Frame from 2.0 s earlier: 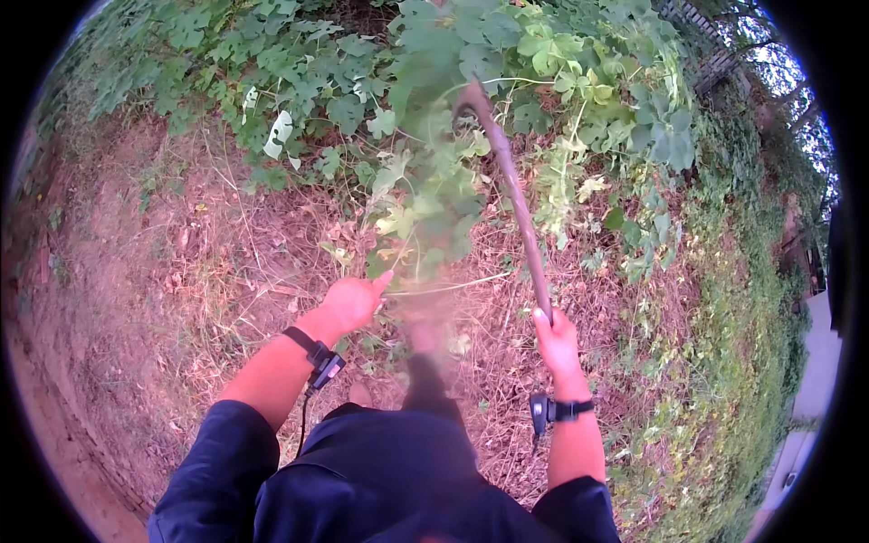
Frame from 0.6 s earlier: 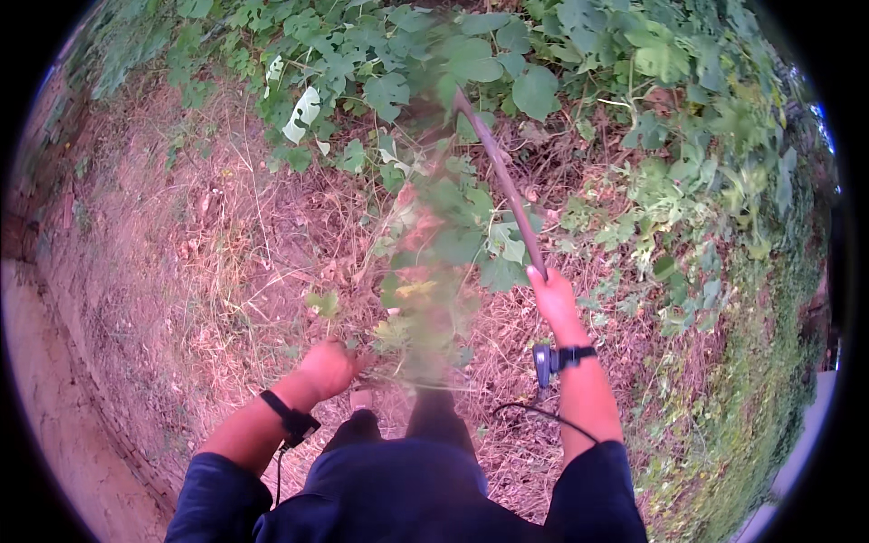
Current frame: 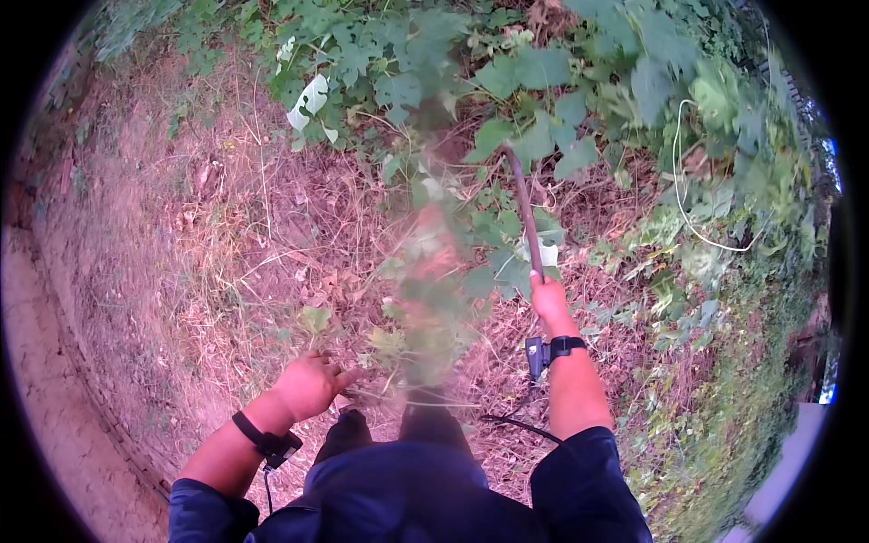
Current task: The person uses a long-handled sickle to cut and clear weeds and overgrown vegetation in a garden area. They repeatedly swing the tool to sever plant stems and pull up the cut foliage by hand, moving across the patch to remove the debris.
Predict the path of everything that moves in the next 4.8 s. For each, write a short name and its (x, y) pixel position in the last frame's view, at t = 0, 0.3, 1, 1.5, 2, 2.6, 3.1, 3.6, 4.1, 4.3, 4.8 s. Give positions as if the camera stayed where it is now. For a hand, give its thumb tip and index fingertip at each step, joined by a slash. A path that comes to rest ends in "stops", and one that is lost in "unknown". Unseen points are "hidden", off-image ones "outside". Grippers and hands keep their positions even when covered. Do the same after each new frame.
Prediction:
long-handled sickle: (525, 210) (496, 295) (403, 167) (457, 297) (478, 264) (407, 315) (453, 389) (441, 348) (438, 301) (446, 297) (475, 290)
bunch of leafy vines: (421, 312) (368, 325) (324, 337) (342, 343) (348, 325) (373, 326) (407, 327) (376, 310) (345, 291) (347, 284) (355, 284)
left hand: (334, 386)/(356, 372) (275, 388)/(294, 373) (265, 458)/(270, 442) (273, 443)/(281, 427) (276, 415)/(282, 407) (343, 302)/(371, 276) (379, 300)/(406, 270) (339, 308)/(328, 284) (301, 277)/(296, 260) (313, 268)/(310, 248) (320, 264)/(319, 253)
right hand: (531, 272)/(533, 287) (493, 391)/(492, 405) (421, 230)/(425, 246) (481, 384)/(490, 390) (469, 354)/(464, 362) (458, 413)/(466, 418) (496, 490)/(500, 492) (502, 414)/(514, 414) (507, 365)/(521, 363) (518, 370)/(531, 367) (579, 331)/(585, 328)

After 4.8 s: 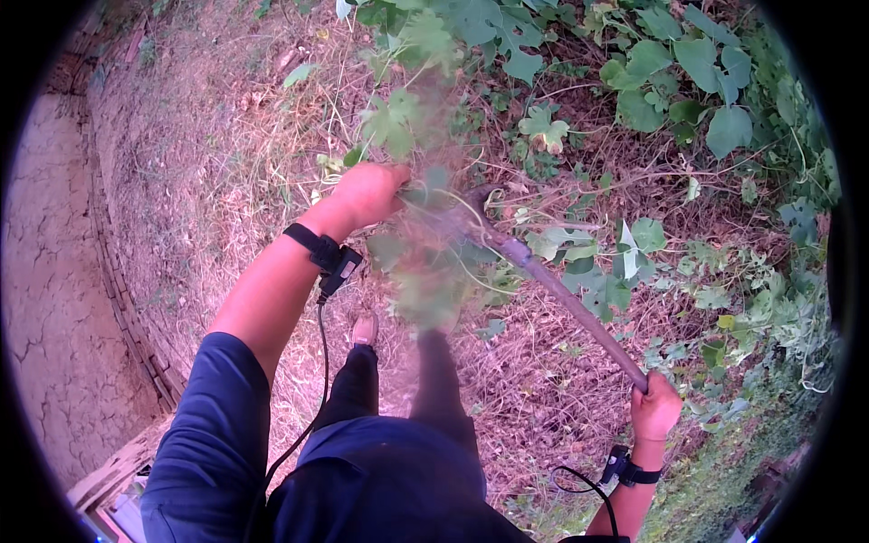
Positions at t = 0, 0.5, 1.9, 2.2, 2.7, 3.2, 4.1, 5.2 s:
long-handled sickle: (559, 292) (563, 225) (517, 336) (563, 188) (639, 427) (491, 485) (466, 107) (409, 77)
bunch of leafy vines: (434, 238) (443, 246) (370, 331) (368, 330) (386, 330) (357, 317) (291, 324) (289, 356)
left hand: (399, 200)/(402, 186) (394, 228)/(391, 216) (325, 366)/(318, 351) (310, 361)/(303, 349) (308, 341)/(301, 327) (275, 304)/(271, 291) (202, 356)/(203, 352) (218, 389)/(217, 383)
right hand: (642, 385)/(649, 386) (586, 348)/(597, 356) (493, 456)/(501, 463) (595, 316)/(609, 317) (568, 505)/(574, 510) (419, 528)/(415, 534) (501, 185)/(514, 190) (457, 146)/(471, 146)

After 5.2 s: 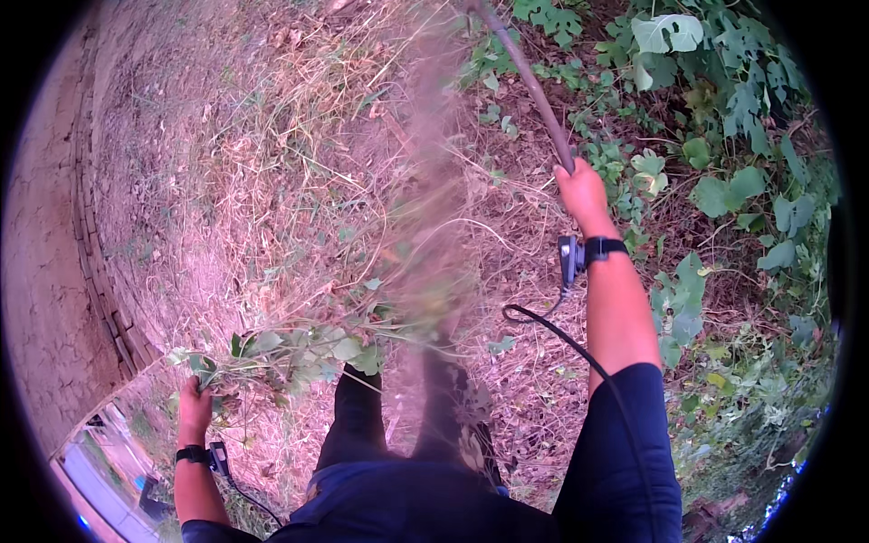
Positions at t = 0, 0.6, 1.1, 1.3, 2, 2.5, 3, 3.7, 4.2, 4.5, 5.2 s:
long-handled sickle: (530, 79) (537, 472) (567, 279) (496, 192) (532, 471) (573, 383) (443, 254) (463, 499) (525, 418) (456, 376) outside
bunch of leafy vines: (292, 353) (303, 331) (291, 334) (279, 344) (326, 325) (345, 333) (310, 350) (401, 402) (365, 376) (354, 370) (391, 515)
left hand: (207, 390)/(205, 381) (223, 344)/(219, 334) (206, 356)/(201, 344) (194, 369)/(192, 358) (245, 342)/(241, 334) (267, 341)/(260, 334) (241, 379)/(233, 372) (346, 405)/(347, 391) (300, 386)/(303, 370) (287, 390)/(292, 379) (377, 516)/(385, 509)
right hand: (561, 175)/(570, 178) (527, 538)/(536, 541) (537, 376)/(543, 379) (512, 279)/(521, 278) (518, 540)/outside (522, 460)/(526, 464) (462, 317)/(471, 315) (434, 542)/outside (474, 456)/(477, 457) (445, 417)/(449, 417) outside

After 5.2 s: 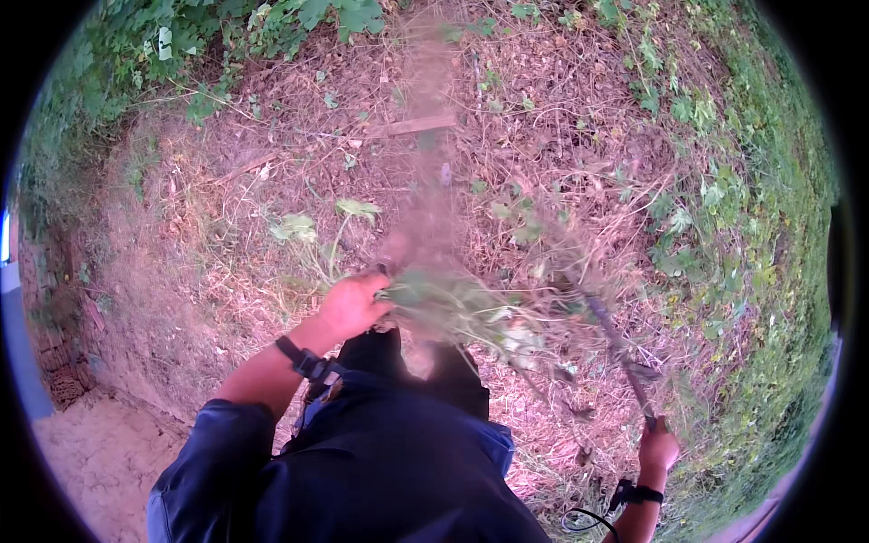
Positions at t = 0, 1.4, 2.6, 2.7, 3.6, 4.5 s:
long-handled sickle: (618, 346) (639, 446) (608, 530) (615, 533) outside outside
bunch of leafy vines: (462, 310) (543, 375) (541, 509) (555, 511) outside outside
left hand: (390, 303)/(388, 287) (477, 361)/(474, 346) (485, 505)/(490, 501) (511, 506)/(515, 500) outside/(641, 539) (538, 533)/(533, 523)
right hand: (649, 425)/(659, 423) (646, 511)/(651, 515) outside outside outside outside

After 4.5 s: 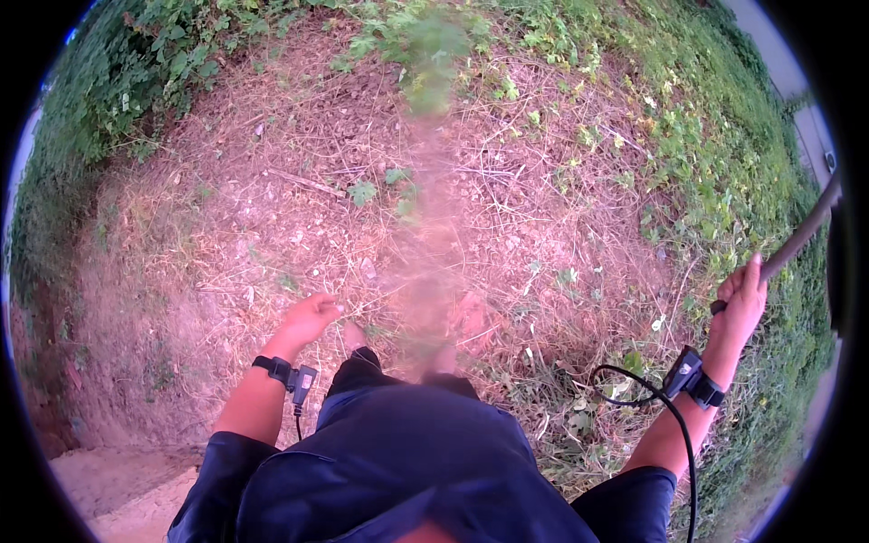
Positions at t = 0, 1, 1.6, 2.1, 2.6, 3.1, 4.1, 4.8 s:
long-handled sickle: (801, 233) (212, 216) (217, 256) (188, 272) (156, 306) (123, 298) (152, 248) (137, 211)
left hand: (341, 310)/(332, 301) (249, 249)/(247, 252) (247, 286)/(245, 289) (216, 298)/(216, 299) (182, 319)/(183, 323) (146, 310)/(147, 316) (162, 260)/(166, 269) (144, 215)/(145, 219)
right hand: (753, 259)/(743, 274) (511, 461)/(504, 452) (621, 424)/(638, 411) (598, 320)/(615, 312) (482, 233)/(496, 221) (377, 180)/(383, 182) (258, 114)/(263, 115) (220, 98)/(223, 100)

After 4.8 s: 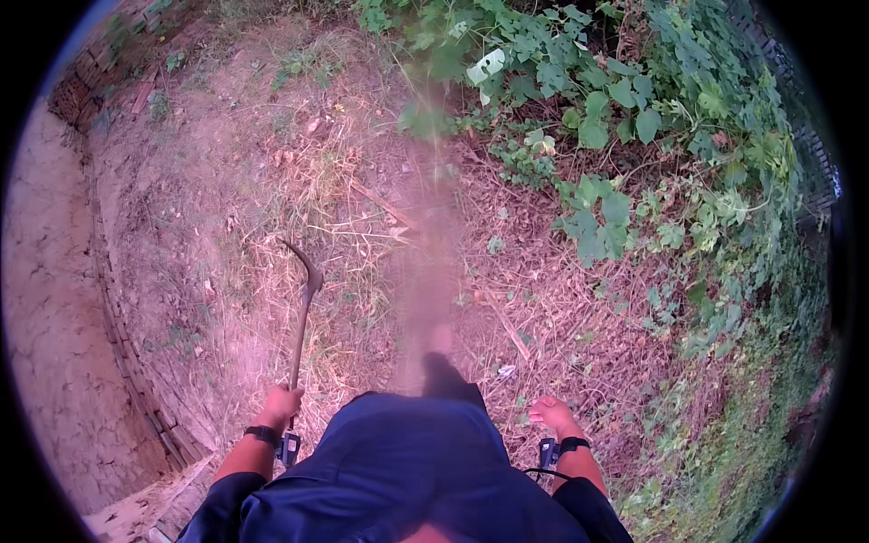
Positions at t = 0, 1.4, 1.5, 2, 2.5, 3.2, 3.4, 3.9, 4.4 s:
long-handled sickle: (300, 333) (132, 233) (140, 248) (351, 180) (376, 146) (436, 181) (415, 169) (430, 164) (411, 215)
thin vine stem with small leaves: hidden hidden hidden (468, 104) (468, 104) (480, 132) stops
left hand: (303, 389)/(300, 396) (148, 286)/(147, 303) (164, 302)/(164, 318) (343, 222)/(341, 228) (381, 178)/(382, 186) (434, 204)/(428, 210) (416, 202)/(410, 207) (417, 189)/(410, 192) (382, 236)/(374, 238)
right hand: (534, 404)/(532, 404) (473, 231)/(474, 235) (462, 220)/(464, 224) (462, 142)/(465, 127) (496, 161)/(507, 145) (519, 177)/(521, 177) stops

